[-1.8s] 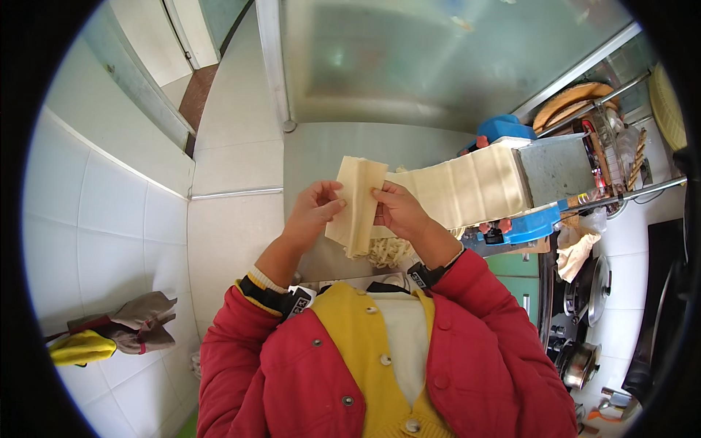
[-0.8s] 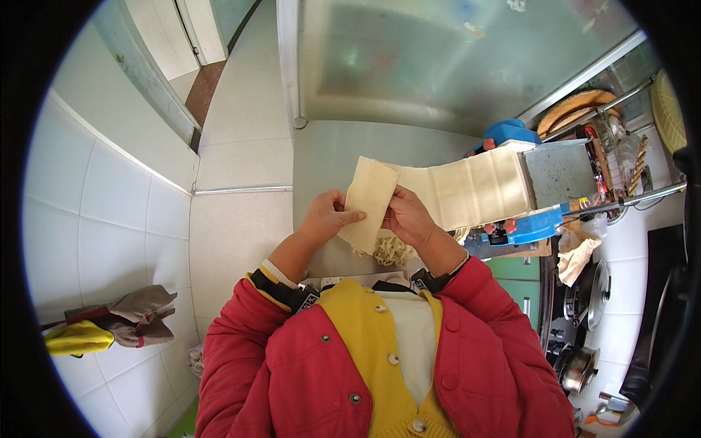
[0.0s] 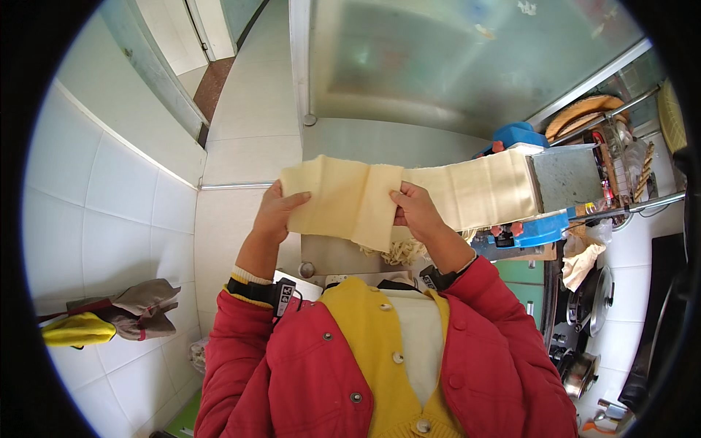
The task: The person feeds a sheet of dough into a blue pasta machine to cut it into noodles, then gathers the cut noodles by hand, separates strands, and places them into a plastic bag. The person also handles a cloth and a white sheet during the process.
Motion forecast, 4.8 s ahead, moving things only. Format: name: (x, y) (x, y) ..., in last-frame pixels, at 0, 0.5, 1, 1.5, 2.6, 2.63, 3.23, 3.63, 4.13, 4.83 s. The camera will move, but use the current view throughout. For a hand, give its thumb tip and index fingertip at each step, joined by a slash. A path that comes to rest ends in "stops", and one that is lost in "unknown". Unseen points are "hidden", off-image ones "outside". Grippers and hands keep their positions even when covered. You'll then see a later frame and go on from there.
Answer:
long dough sheet: (389, 203) (377, 204) (403, 198) (389, 200) (379, 185) (379, 184) (381, 187) (384, 182) (389, 184) (492, 124)
pile of cut noodles: (402, 253) (402, 253) (402, 253) (402, 253) (394, 235) (394, 235) (384, 236) (367, 235) (369, 237) (409, 215)
left hand: (306, 192)/(307, 177) (260, 202)/(263, 198) (266, 206)/(271, 211) (220, 207)/(227, 209) (181, 128)/(203, 131) (181, 129)/(204, 131) (185, 139)/(207, 141) (201, 104)/(222, 108) (187, 105)/(206, 107) (240, 131)/(216, 32)
right hand: (391, 190)/(381, 188) (389, 192)/(379, 191) (375, 200)/(372, 200) (393, 202)/(385, 196) (442, 236)/(445, 229) (442, 237)/(445, 229) (422, 226)/(424, 220) (381, 203)/(381, 186) (402, 204)/(404, 185) (515, 148)/(507, 130)

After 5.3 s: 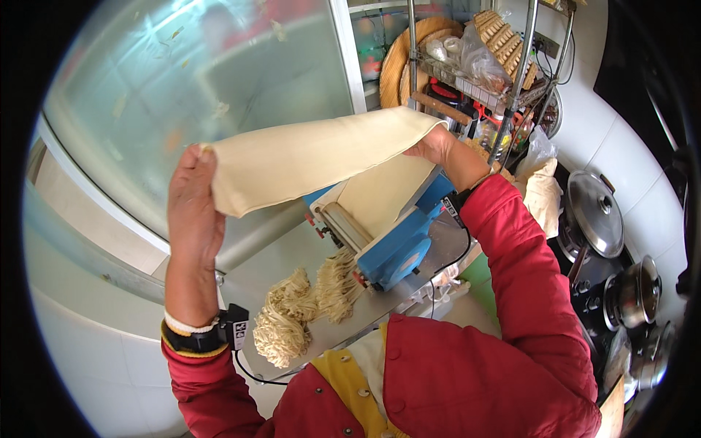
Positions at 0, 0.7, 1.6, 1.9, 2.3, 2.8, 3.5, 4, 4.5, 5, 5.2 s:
long dough sheet: (334, 151) (390, 134) (401, 130) (403, 140) (402, 151) (406, 154) (410, 155) (408, 153) (407, 155) stops
left hand: (203, 151)/(216, 147) (306, 96)/(316, 99) (364, 63)/(372, 67) (366, 80)/(374, 87) (377, 100)/(384, 106) (349, 150)/(349, 151) (219, 291)/(221, 287) (220, 343)/(223, 341) (225, 354)/(227, 352) stops
right hand: (401, 114)/(388, 119) (408, 109)/(391, 116) (416, 99)/(404, 101) (407, 107)/(398, 100) (409, 111)/(398, 99) (450, 69)/(428, 69) (475, 65)/(450, 61) (469, 64)/(450, 64) (467, 69)/(451, 69) (463, 72)/(446, 82) (464, 73)/(452, 75)

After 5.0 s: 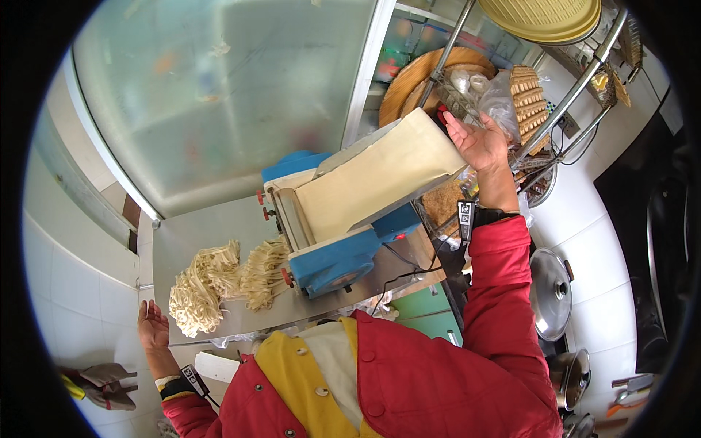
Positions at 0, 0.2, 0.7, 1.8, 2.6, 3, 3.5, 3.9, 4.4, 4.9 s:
long dough sheet: (381, 172) (381, 172) (381, 172) (383, 171) (384, 173) (383, 175) (380, 176) (374, 182) (369, 186) (346, 194)
left hand: (142, 302)/(145, 299) (143, 300)/(145, 298) (146, 298)/(149, 295) (149, 306)/(152, 305) (150, 313)/(154, 312) (152, 310)/(156, 312) (149, 308)/(151, 305) (204, 256)/(206, 253) (238, 251)/(240, 241) (228, 229)/(228, 222)
right hand: (478, 113)/(456, 115) (479, 114)/(466, 111) (476, 152)/(468, 160) (471, 150)/(472, 147) (477, 139)/(479, 132) (478, 132)/(479, 125) (470, 139)/(471, 133) (475, 149)/(470, 146) (472, 152)/(477, 141) (495, 190)/(508, 177)

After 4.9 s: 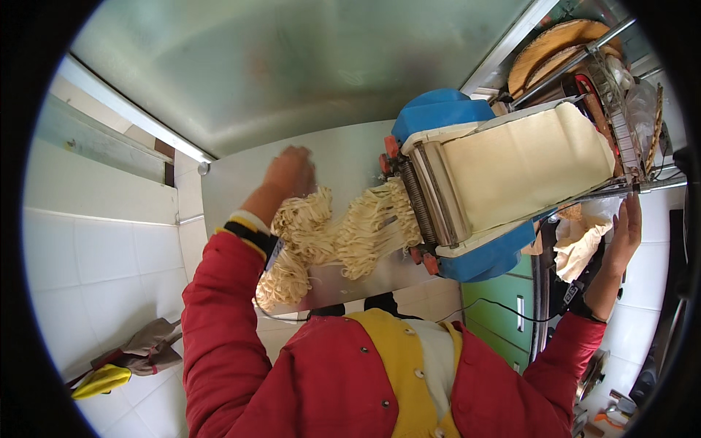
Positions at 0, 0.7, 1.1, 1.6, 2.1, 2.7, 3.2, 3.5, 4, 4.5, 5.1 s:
pile of cut noodles: (307, 235) (321, 240) (303, 241) (302, 242) (294, 236) (291, 237) (266, 230) (261, 226) (258, 225) (255, 229) (259, 232)
left hand: (308, 168)/(307, 158) (337, 195)/(341, 180) (280, 218)/(281, 200) (292, 252)/(274, 214) (319, 252)/(323, 226) (308, 252)/(314, 236) (292, 242)/(290, 217) (266, 265)/(274, 246) (304, 236)/(315, 213) (293, 243)/(298, 224) (232, 235)/(225, 222)
right hand: (624, 206)/(633, 194) (589, 269)/(595, 256) (572, 271)/(574, 260) (515, 304)/(510, 303) (430, 317)/(425, 300) (449, 314)/(443, 296) (467, 309)/(462, 294) (476, 305)/(470, 290) (488, 307)/(483, 292) (503, 277)/(506, 259) (481, 196)/(479, 201)

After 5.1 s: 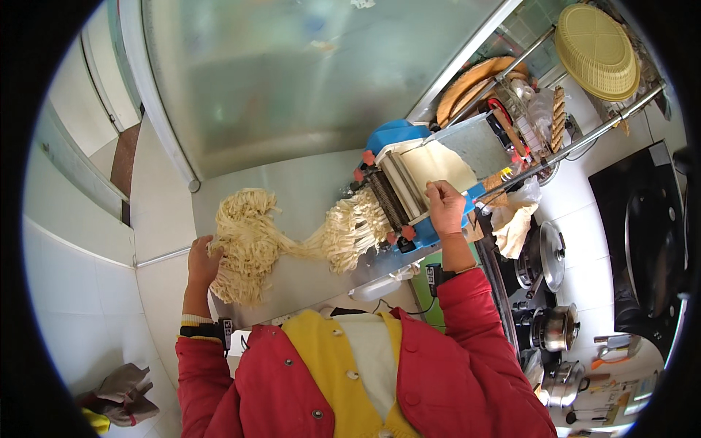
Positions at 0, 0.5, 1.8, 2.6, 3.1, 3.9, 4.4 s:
left hand: (220, 251)/(211, 239) (221, 239)/(210, 241) (226, 230)/(212, 245) stops

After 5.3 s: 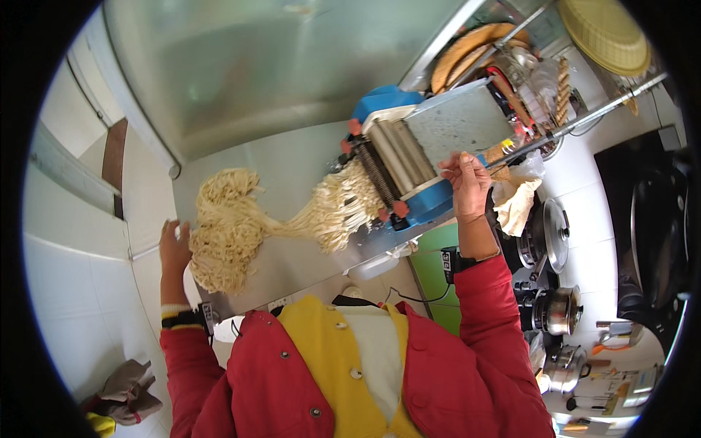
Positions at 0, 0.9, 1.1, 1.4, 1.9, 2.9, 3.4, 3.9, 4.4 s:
left hand: (185, 224)/(177, 223) (215, 305)/(205, 298) (214, 279)/(205, 270) (214, 241)/(210, 230) (232, 207)/(230, 198) (402, 179)/(404, 152) (418, 175)/(408, 150) (402, 180)/(399, 160) (390, 184)/(383, 164)
right hand: (466, 157)/(456, 158) (467, 177)/(472, 147) (465, 179)/(470, 151) (468, 180)/(471, 154) (468, 179)/(470, 152) (596, 121)/(589, 117) (584, 107)/(578, 108) (574, 101)/(569, 97) (571, 102)/(569, 98)

